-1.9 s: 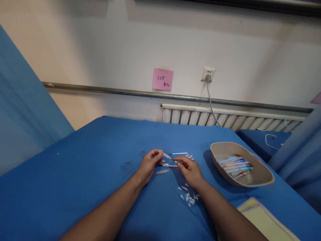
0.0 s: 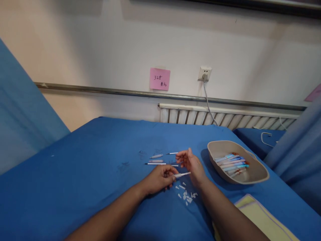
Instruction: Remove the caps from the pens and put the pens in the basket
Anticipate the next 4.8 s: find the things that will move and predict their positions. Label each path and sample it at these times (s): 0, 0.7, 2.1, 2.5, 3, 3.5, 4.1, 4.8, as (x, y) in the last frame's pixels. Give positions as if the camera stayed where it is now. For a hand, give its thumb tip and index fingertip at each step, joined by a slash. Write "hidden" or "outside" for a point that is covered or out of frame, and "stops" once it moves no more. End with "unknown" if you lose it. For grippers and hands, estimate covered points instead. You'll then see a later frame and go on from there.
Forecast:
translucent grey pen grip section: (177, 176) (175, 176) (165, 177) (165, 177) (169, 169) stops
white pen refill: (185, 174) (181, 171) (175, 165) (174, 166) hidden hidden hidden hidden
pink patterned pen barrel: hidden hidden (186, 154) (182, 157) (180, 163) stops
left hand: (178, 179)/(178, 177) (179, 175)/(179, 178) (175, 168)/(176, 171) (175, 168)/(176, 172) (172, 164)/(173, 167) (175, 169)/(173, 166) (173, 167)/(172, 166) (172, 164)/(172, 167)
right hand: (190, 149)/(178, 156) (197, 146)/(184, 152) (186, 152)/(188, 149) (180, 156)/(182, 153) (177, 162)/(179, 162) (176, 160)/(179, 163) (177, 161)/(179, 164) (176, 165)/(177, 166)

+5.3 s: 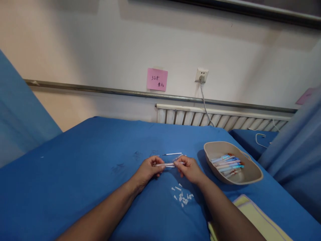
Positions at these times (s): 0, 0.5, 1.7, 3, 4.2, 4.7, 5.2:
translucent grey pen grip section: (160, 165) (160, 164) (171, 164) (168, 161) hidden hidden hidden
pink patterned pen barrel: (173, 164) (172, 163) (181, 153) (179, 151) hidden hidden hidden
right hand: (174, 163)/(176, 167) (174, 162)/(176, 167) (178, 154)/(176, 158) (175, 151)/(179, 148) (217, 149)/(217, 144) (170, 170)/(166, 165) unknown

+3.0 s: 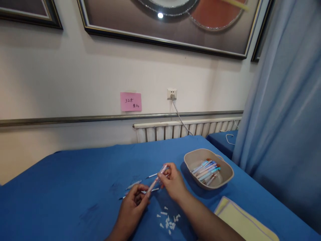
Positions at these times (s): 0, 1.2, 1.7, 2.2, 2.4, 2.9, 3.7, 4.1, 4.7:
translucent grey pen grip section: hidden (134, 210) (134, 210) (134, 210) (139, 208) (139, 202) (138, 197) (139, 202) (145, 207)
white pen refill: hidden (148, 193) (149, 197) (151, 196) (151, 196) (160, 188) (160, 190) (157, 194) (157, 201)
right hand: (157, 174)/(161, 170) (197, 161)/(197, 155) (156, 197)/(152, 193) unknown

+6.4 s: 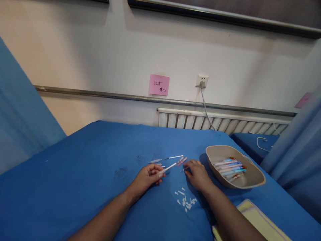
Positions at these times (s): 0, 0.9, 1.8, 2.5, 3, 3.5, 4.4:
white pen refill: (170, 167) (168, 167) (170, 176) hidden hidden hidden hidden
pink patterned pen barrel: (184, 163) (180, 163) (178, 175) (179, 174) (177, 175) (179, 174) (180, 171)
left hand: (165, 174)/(163, 172) (163, 172)/(162, 170) (167, 178)/(166, 179) (165, 175)/(163, 177) (166, 178)/(164, 171) (165, 173)/(164, 169) (166, 177)/(163, 176)
right hand: (187, 171)/(183, 167) (184, 166)/(182, 167) (177, 174)/(175, 176) (177, 175)/(177, 176) (177, 176)/(176, 177) (177, 176)/(176, 177) (176, 174)/(178, 172)

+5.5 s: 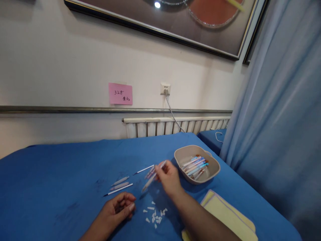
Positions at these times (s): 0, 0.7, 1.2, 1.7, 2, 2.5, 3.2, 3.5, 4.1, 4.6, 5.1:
white pen refill: (119, 189) (119, 189) (119, 189) (119, 189) (119, 189) (118, 197) (122, 201) (124, 201) (126, 202) (128, 200) (130, 215)
pink patterned pen barrel: (150, 175) (150, 175) (150, 175) (150, 175) (153, 179) (157, 186) (152, 186) (155, 184) (153, 187) (152, 189) (152, 190)
left hand: (137, 206)/(135, 203) (136, 205)/(135, 204) (108, 186)/(107, 186) (108, 189)/(109, 186) (116, 193)/(119, 191) (117, 199)/(121, 196) (118, 201)/(120, 202) (121, 200)/(121, 204) (123, 203)/(123, 205) (124, 202)/(123, 205) (125, 201)/(125, 205)
right hand: (156, 166)/(158, 168) (198, 159)/(201, 154) (197, 160)/(201, 158) (158, 186)/(151, 179) (159, 185)/(152, 179) (160, 185)/(160, 186) (156, 184)/(155, 189) (155, 183)/(155, 183) (154, 186)/(154, 186) (153, 189)/(153, 190) (153, 190)/(153, 190)

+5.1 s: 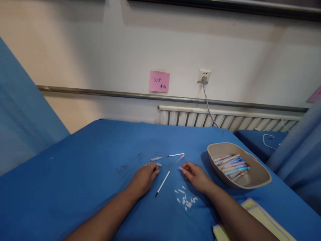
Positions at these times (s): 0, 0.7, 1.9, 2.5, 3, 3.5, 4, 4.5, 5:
white pen refill: (162, 183) (167, 182) (176, 171) (180, 165) (180, 167) (180, 166) (180, 167) (180, 167) (178, 168)
translucent grey pen grip section: (158, 165) (158, 165) (157, 165) (158, 170) (159, 174) stops
left hand: (159, 171)/(158, 174) (163, 181)/(164, 184) (155, 169)/(160, 162) (162, 182)/(165, 183) (158, 177)/(161, 173) (159, 173)/(159, 172) (161, 173)/(161, 172) (160, 172)/(159, 170) (152, 164)/(153, 163)
right hand: (182, 170)/(181, 171) (180, 178)/(176, 171) (182, 168)/(182, 173) (186, 163)/(187, 168) (186, 163)/(187, 168) stops

